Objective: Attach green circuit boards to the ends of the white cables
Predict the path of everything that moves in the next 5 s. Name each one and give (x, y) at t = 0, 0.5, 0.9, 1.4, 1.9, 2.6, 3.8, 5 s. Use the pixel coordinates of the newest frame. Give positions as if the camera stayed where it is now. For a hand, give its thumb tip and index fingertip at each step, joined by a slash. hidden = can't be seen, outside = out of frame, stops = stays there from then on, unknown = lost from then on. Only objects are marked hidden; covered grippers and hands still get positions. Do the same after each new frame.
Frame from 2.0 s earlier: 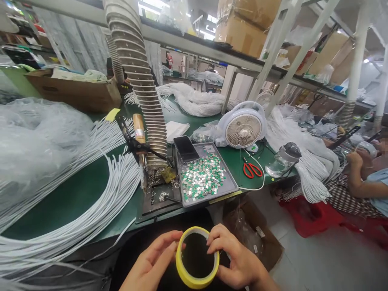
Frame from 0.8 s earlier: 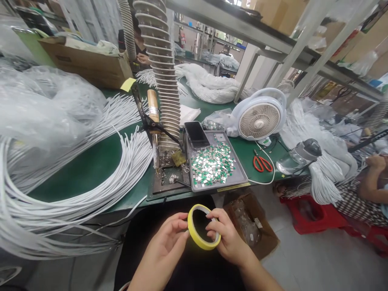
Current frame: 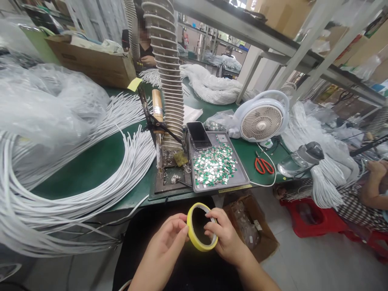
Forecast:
yellow tape roll: (202, 227) (199, 228) (197, 240) (189, 225) (190, 224) (194, 228) (192, 221) (192, 222)
left hand: (188, 225)/(186, 236) (184, 226)/(182, 235) (187, 227)/(186, 235) (185, 230)/(187, 238) (186, 226)/(187, 229) (189, 236)/(191, 243) (184, 227)/(182, 214) (187, 226)/(186, 219)
right hand: (209, 233)/(206, 231) (201, 239)/(201, 227) (193, 275)/(199, 254) (193, 243)/(191, 236) (192, 242)/(191, 234) (188, 238)/(188, 223) (193, 220)/(191, 226) (189, 224)/(188, 227)

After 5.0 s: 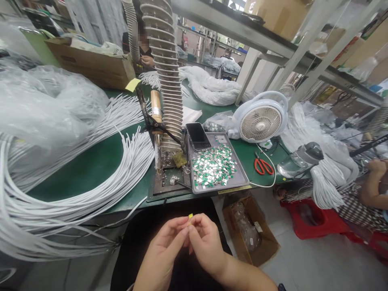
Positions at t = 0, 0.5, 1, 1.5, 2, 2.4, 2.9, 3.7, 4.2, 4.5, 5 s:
yellow tape roll: (190, 224) (192, 233) (196, 220) (203, 214) (203, 211) (203, 212) (189, 230) (183, 257) (191, 242) (190, 236) (185, 241)
left hand: (186, 227)/(185, 221) (184, 226)/(179, 223) (188, 229)/(182, 225) (188, 239)/(184, 234) (188, 237)/(183, 231) (187, 233)/(182, 224) (183, 227)/(175, 220) (177, 225)/(170, 219) (171, 226)/(163, 221) (165, 230)/(156, 224) (163, 233)/(156, 227)
right hand: (187, 225)/(187, 229) (195, 226)/(189, 224) (198, 225)/(193, 224) (202, 228)/(198, 227) (204, 230)/(199, 233) (204, 240)/(200, 245) outside (207, 259)/(200, 262) (219, 234)/(216, 247) (218, 232)/(215, 232) (209, 232)/(204, 232)

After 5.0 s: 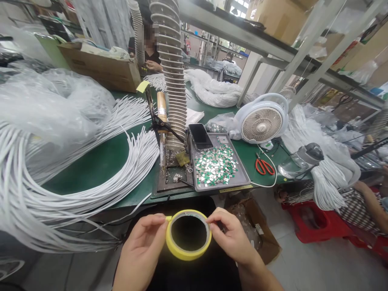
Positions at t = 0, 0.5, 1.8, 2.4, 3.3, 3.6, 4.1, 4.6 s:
yellow tape roll: (189, 234) (185, 240) (203, 210) (203, 205) (184, 250) (188, 250) (195, 221) (195, 221)
left hand: (167, 226)/(160, 222) (183, 231)/(178, 228) (189, 241)/(189, 234) (184, 234)/(185, 220) (176, 224)/(168, 219) (183, 228)/(174, 223) (184, 228)/(178, 225) (180, 227)/(176, 223)
right hand: (211, 226)/(206, 226) (181, 247)/(181, 221) (204, 224)/(199, 222) (207, 235)/(201, 233) (209, 248)/(200, 250) (188, 245)/(184, 220) (188, 236)/(182, 229) (188, 232)/(183, 233)

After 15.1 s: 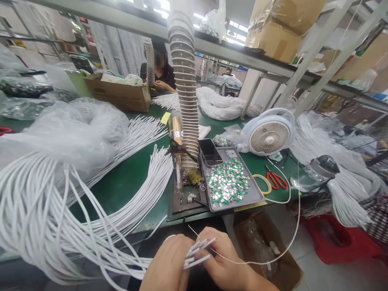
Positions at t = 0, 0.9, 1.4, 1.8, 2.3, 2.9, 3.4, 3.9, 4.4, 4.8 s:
bunch of white cables: (185, 259) (171, 232) (168, 222) (166, 221) (168, 225) (172, 227) (174, 230) (172, 226) (173, 227) (174, 229)
thin solder wire: (280, 256) (285, 247) (293, 227) (287, 223) (282, 231) (263, 229) (271, 238) (255, 216) (257, 215) (245, 198)
left hand: (188, 258)/(195, 248) (179, 232)/(182, 229) (179, 218)/(182, 222) (178, 216)/(179, 217) (179, 218)/(178, 219) (184, 222)/(184, 222) (185, 228)/(184, 229) (183, 221)/(183, 220) (183, 222)/(183, 221) (183, 224)/(185, 224)
right hand: (199, 252)/(198, 253) (210, 221)/(202, 218) (220, 184)/(218, 183) (220, 183)/(218, 182) (214, 201)/(211, 203) (192, 220)/(189, 220) (196, 217)/(194, 223) (189, 217)/(186, 220) (189, 216)/(187, 221) (186, 216)/(191, 222)

